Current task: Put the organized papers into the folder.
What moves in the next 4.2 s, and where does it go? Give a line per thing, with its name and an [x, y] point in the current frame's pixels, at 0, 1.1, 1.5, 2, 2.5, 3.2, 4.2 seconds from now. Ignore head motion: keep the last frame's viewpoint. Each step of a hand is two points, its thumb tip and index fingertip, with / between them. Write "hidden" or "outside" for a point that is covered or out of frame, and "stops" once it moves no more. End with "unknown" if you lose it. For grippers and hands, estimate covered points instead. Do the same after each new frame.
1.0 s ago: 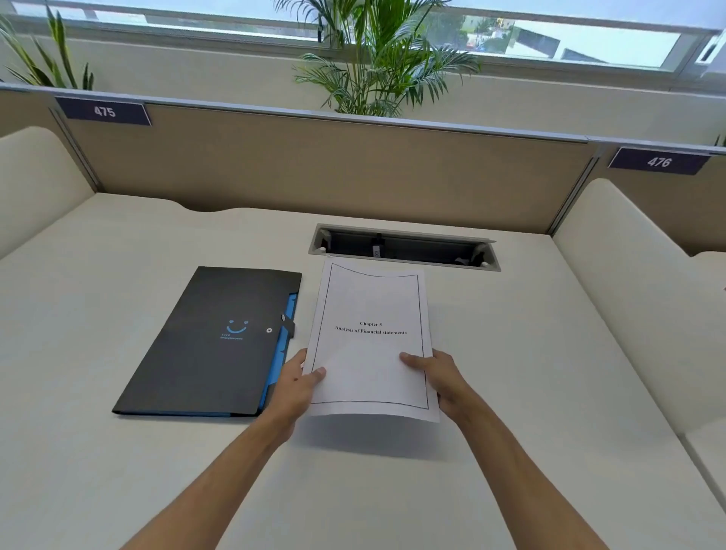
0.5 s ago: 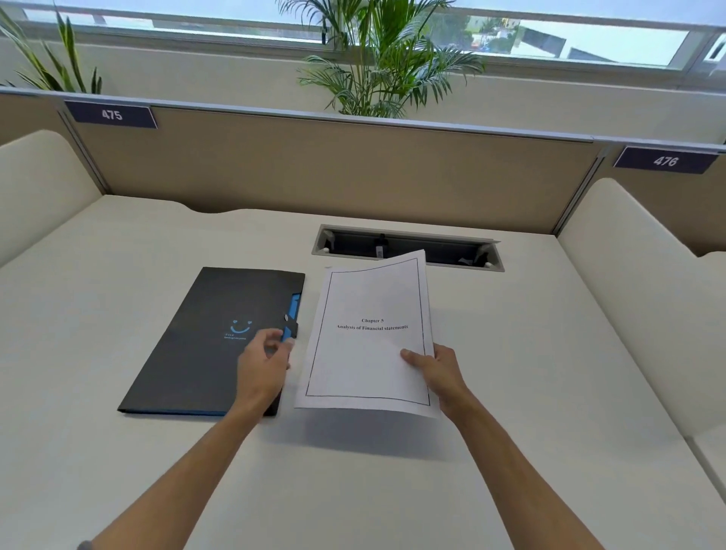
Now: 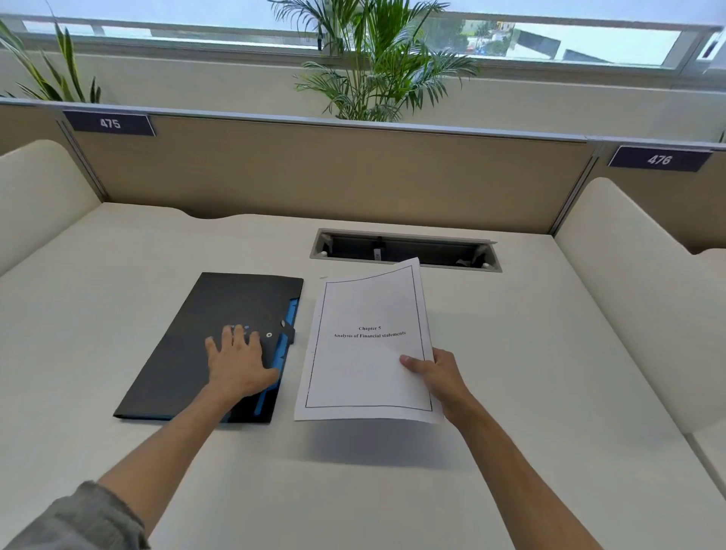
stack of white printed papers: [368, 342] [339, 346] [341, 343] [339, 346] [341, 345] [349, 331] [353, 338]
black and blue smiley folder: [218, 345] [236, 347] [259, 351] [268, 352] [285, 357] [293, 362] [301, 362]
left hand: [274, 368]/[252, 332] [259, 343]/[265, 344] [281, 349]/[276, 360] [291, 352]/[286, 362] [316, 356]/[312, 366] [328, 357]/[325, 368] [337, 364]/[341, 370]
right hand: [401, 361]/[399, 355] [376, 359]/[375, 351] [374, 357]/[374, 349] [361, 361]/[361, 352] [341, 359]/[344, 358] [334, 359]/[334, 365] [325, 376]/[319, 381]

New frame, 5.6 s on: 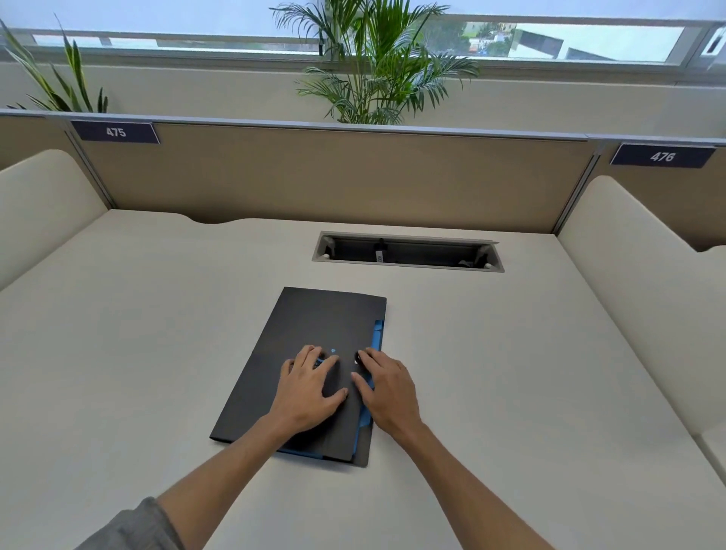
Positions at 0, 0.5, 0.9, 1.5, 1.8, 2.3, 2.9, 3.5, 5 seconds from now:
black and blue smiley folder: [311, 371] [310, 371] [311, 370] [312, 371] [310, 367] [277, 316] [243, 306] [247, 281] [254, 256]
left hand: [345, 386]/[335, 354] [338, 386]/[331, 356] [329, 383]/[331, 358] [290, 381]/[249, 369] [271, 381]/[243, 363] [228, 333]/[217, 315] [192, 323]/[189, 313] [203, 294]/[197, 281] [211, 268]/[208, 256]
right hand: [355, 371]/[360, 349] [351, 383]/[356, 357] [345, 383]/[355, 359] [341, 384]/[383, 369] [349, 382]/[376, 365] [321, 334]/[344, 313] [277, 325]/[300, 304] [276, 298]/[292, 285] [290, 272]/[304, 261]

